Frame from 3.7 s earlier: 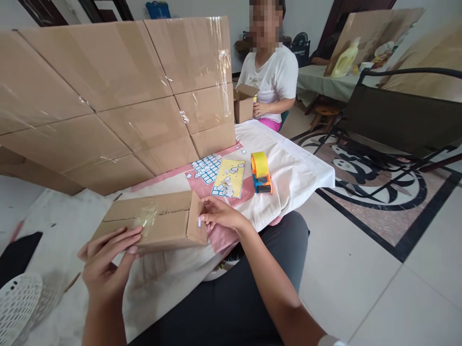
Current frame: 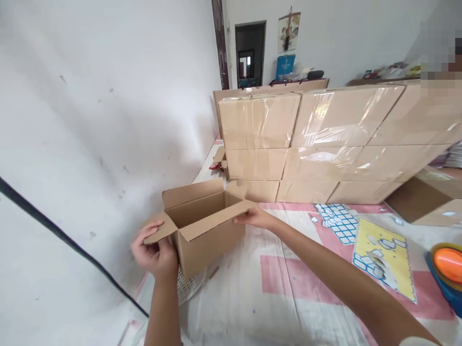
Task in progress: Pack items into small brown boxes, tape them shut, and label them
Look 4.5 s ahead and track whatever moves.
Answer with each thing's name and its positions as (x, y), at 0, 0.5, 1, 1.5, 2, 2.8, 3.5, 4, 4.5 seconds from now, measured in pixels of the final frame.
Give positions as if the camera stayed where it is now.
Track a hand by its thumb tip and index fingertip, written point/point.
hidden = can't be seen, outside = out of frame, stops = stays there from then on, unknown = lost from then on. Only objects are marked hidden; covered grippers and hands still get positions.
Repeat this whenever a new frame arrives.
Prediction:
small brown cardboard box: (202, 227) (190, 220) (193, 220) (195, 221) (269, 264) (267, 263) (286, 277) (275, 267) (279, 267)
red snack packet: (216, 166) (216, 166) (216, 166) (186, 155) (275, 258) (268, 263) (318, 310) hidden hidden
left hand: (162, 230)/(154, 233) (183, 240)/(181, 244) unknown

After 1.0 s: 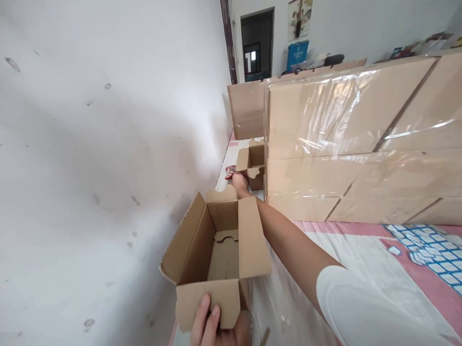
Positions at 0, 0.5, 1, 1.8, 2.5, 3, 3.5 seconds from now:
small brown cardboard box: (236, 277) (241, 284) outside outside hidden outside outside
red snack packet: (230, 172) (212, 168) outside outside hidden hidden hidden
right hand: (228, 179)/(228, 177) (256, 155)/(245, 153) outside outside unknown

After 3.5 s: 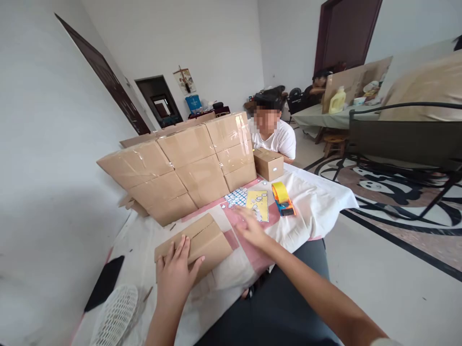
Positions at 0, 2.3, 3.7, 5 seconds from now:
tape dispenser with yellow roll: (282, 199) (278, 216) (279, 237) (322, 315)
left hand: (199, 255)/(190, 239) (203, 247)/(198, 230) (242, 256)/(241, 246) (190, 305)/(194, 294)
right hand: (235, 221)/(232, 210) (279, 212)/(281, 216) (280, 226)/(274, 225) (316, 278)/(309, 305)

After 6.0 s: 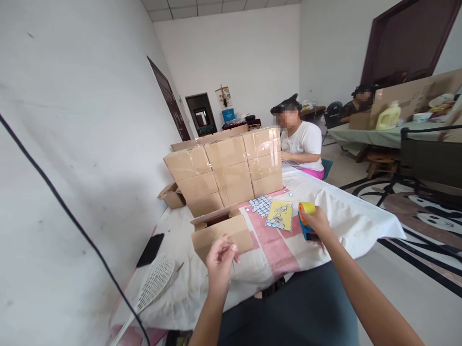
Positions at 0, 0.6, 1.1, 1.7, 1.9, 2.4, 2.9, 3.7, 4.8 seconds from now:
strip of clear tape: (230, 246) (224, 256) (233, 224) (215, 218) (217, 217) (217, 222) (215, 232) (214, 224) (218, 222)
left hand: (232, 245)/(228, 235) (232, 250)/(215, 230) (215, 233)/(211, 225) (225, 241)/(213, 220) (225, 241)/(207, 215) (225, 241)/(209, 216) (225, 240)/(209, 217) (225, 240)/(204, 217) (224, 241)/(221, 225)
right hand: (299, 210)/(310, 209) (233, 259)/(228, 246) (236, 225)/(238, 227) (213, 212)/(217, 214) (216, 211)/(217, 214) (218, 215)/(220, 217) (219, 228)/(221, 230) (209, 218)/(212, 216) (215, 216)/(216, 217)

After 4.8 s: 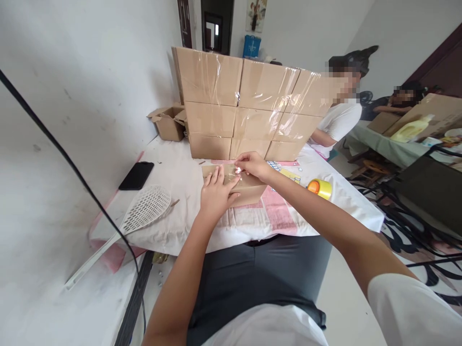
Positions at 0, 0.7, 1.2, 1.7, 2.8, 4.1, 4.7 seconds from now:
small brown cardboard box: (235, 185) (234, 187) (241, 189) (243, 189) stops
left hand: (237, 193)/(238, 176) (237, 190)/(240, 177) (237, 197)/(242, 184) (237, 195)/(245, 181) stops
right hand: (235, 164)/(236, 165) (237, 160)/(243, 150) (263, 164)/(266, 165) (284, 180)/(286, 177) (293, 175)/(290, 170) (294, 181)/(291, 174) (292, 182)/(290, 176)

